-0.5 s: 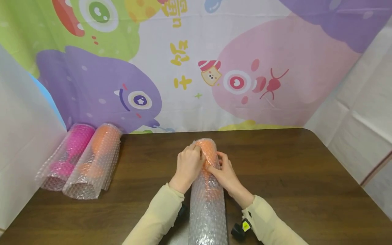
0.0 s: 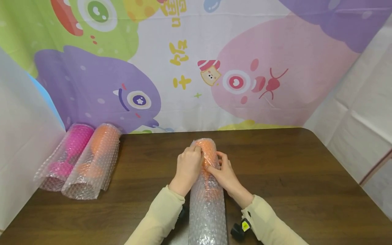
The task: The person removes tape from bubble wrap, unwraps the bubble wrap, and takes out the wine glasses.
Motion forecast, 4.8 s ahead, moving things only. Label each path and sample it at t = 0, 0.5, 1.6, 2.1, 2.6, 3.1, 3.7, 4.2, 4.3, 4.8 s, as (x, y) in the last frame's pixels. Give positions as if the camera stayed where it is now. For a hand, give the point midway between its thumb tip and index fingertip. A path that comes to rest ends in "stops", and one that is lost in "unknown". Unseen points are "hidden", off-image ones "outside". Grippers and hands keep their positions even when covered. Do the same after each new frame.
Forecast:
clear bubble wrap sheet: (206, 193) (206, 193) (206, 192) (207, 192) (205, 191) (205, 192) (202, 192) (198, 192) stops
left hand: (198, 151) (198, 151) (190, 142) (194, 141) (193, 141) (192, 142) (188, 144) (184, 145) stops
right hand: (208, 157) (208, 157) (208, 158) (208, 158) (203, 147) (199, 146) (200, 146) stops

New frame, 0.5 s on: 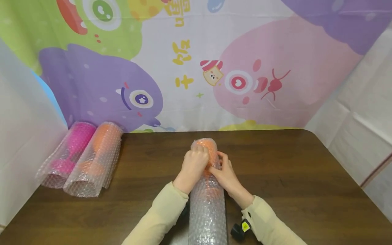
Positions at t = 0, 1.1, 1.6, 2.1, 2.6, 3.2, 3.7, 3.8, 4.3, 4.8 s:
clear bubble wrap sheet: (207, 193) (207, 192) (207, 192) (206, 191) (205, 192) (203, 192) (199, 192) stops
left hand: (200, 151) (191, 142) (195, 141) (194, 141) (194, 142) (189, 143) (185, 145) (184, 145) (183, 146) (188, 144)
right hand: (209, 157) (210, 158) (209, 158) (204, 147) (201, 145) (202, 146) stops

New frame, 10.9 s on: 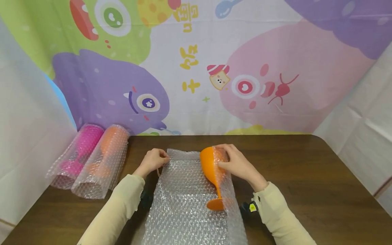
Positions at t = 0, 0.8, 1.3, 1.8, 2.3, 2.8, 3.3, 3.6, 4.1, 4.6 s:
orange plastic wine glass: (214, 171) (216, 172) (220, 172) (223, 172) (225, 172) (227, 172) (224, 171) (219, 172) stops
clear bubble wrap sheet: (195, 196) (197, 195) (198, 196) (200, 196) (201, 196) (202, 195) (204, 195) stops
left hand: (169, 157) (166, 157) (166, 158) (166, 158) (164, 159) (163, 160) (165, 158) (165, 158) (165, 157) (158, 152)
right hand: (214, 153) (220, 154) (224, 151) (232, 149) (234, 153) (235, 153) (236, 152) (238, 154) (239, 156) (242, 146)

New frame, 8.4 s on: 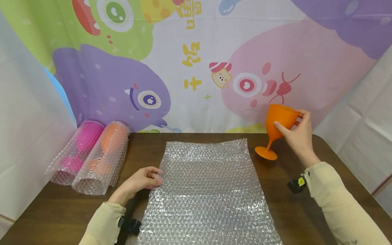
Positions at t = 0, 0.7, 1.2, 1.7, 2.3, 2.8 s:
orange plastic wine glass: (278, 127) (295, 124) (306, 123) (310, 125) stops
left hand: (162, 174) (162, 175) (162, 175) (162, 175) (161, 174) (144, 161)
right hand: (280, 117) (292, 118) (303, 118) (307, 120) (311, 118) (311, 122)

